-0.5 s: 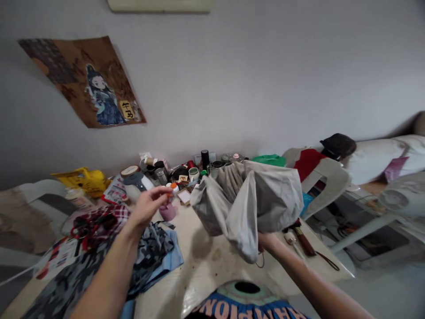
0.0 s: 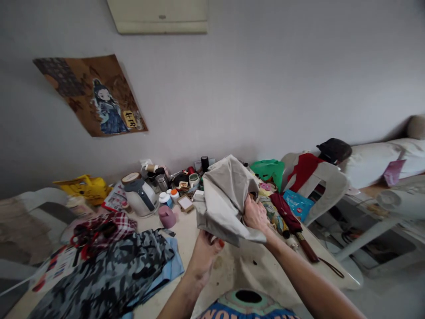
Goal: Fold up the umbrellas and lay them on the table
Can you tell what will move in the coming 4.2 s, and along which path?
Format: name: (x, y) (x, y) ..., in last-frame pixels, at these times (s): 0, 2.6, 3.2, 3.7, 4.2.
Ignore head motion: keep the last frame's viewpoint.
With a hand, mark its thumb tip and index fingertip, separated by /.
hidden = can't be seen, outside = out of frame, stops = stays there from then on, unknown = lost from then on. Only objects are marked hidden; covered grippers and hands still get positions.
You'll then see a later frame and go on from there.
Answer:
light grey folding umbrella: (227, 199) (264, 192) (256, 195) (255, 199) (253, 198)
left hand: (227, 239)/(219, 222) (207, 207)/(217, 206) (195, 203)/(197, 201) (231, 214)/(232, 216) (226, 214)/(224, 206)

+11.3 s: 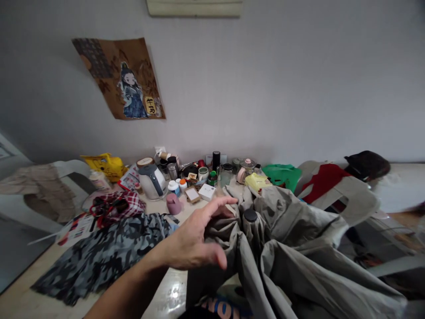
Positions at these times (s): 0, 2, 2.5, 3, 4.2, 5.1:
light grey folding umbrella: hidden (282, 262) (279, 263) (253, 238) (258, 267) (243, 244)
left hand: (237, 255)/(237, 204) (255, 236)/(257, 225) (256, 234)/(252, 233) (234, 216)/(232, 218) (250, 231)/(248, 225) (235, 209)/(234, 212)

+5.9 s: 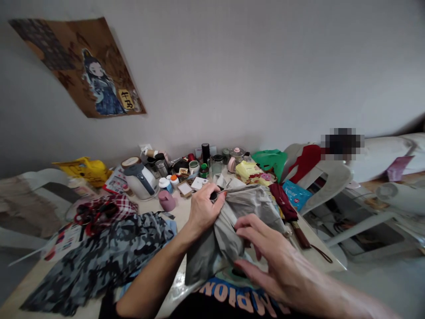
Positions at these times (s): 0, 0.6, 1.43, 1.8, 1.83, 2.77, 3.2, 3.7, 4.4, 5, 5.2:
light grey folding umbrella: (227, 226) (224, 223) (226, 213) (231, 219) (231, 218) (233, 228) (240, 236) (243, 244) (244, 253) stops
left hand: (223, 193)/(222, 196) (219, 189)/(218, 192) (215, 185)/(212, 188) (225, 195)/(222, 197) (225, 195)/(222, 197) (224, 209)/(223, 208) (229, 221)/(226, 217) (236, 232)/(230, 225) (242, 250)/(234, 240) (240, 245)/(233, 235) (241, 245)/(238, 236)
right hand: (243, 260)/(240, 249) (251, 239)/(247, 222) (270, 185)/(271, 176) (258, 209)/(255, 190) (257, 214)/(255, 202) (254, 191)/(247, 177) (281, 189)/(278, 189) (286, 245)/(267, 222) (282, 230)/(270, 240) (285, 254)/(260, 230) (284, 265)/(265, 252)

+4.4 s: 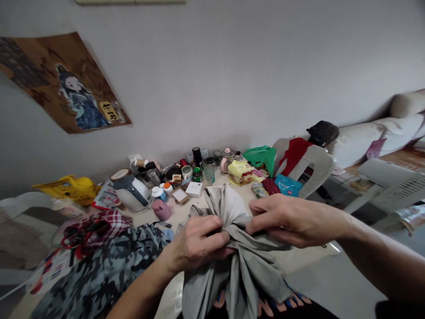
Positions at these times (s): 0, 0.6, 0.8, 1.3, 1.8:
light grey folding umbrella: (234, 253) (235, 249) (235, 252) (235, 250) (223, 238)
left hand: (232, 249)/(225, 241) (230, 245)/(223, 236) (230, 245)/(228, 236) (225, 240)/(221, 236) (209, 219)/(208, 219)
right hand: (267, 224)/(257, 236) (269, 247)/(247, 228) (268, 258)/(252, 248) (280, 257)/(265, 242) (282, 219)/(277, 206)

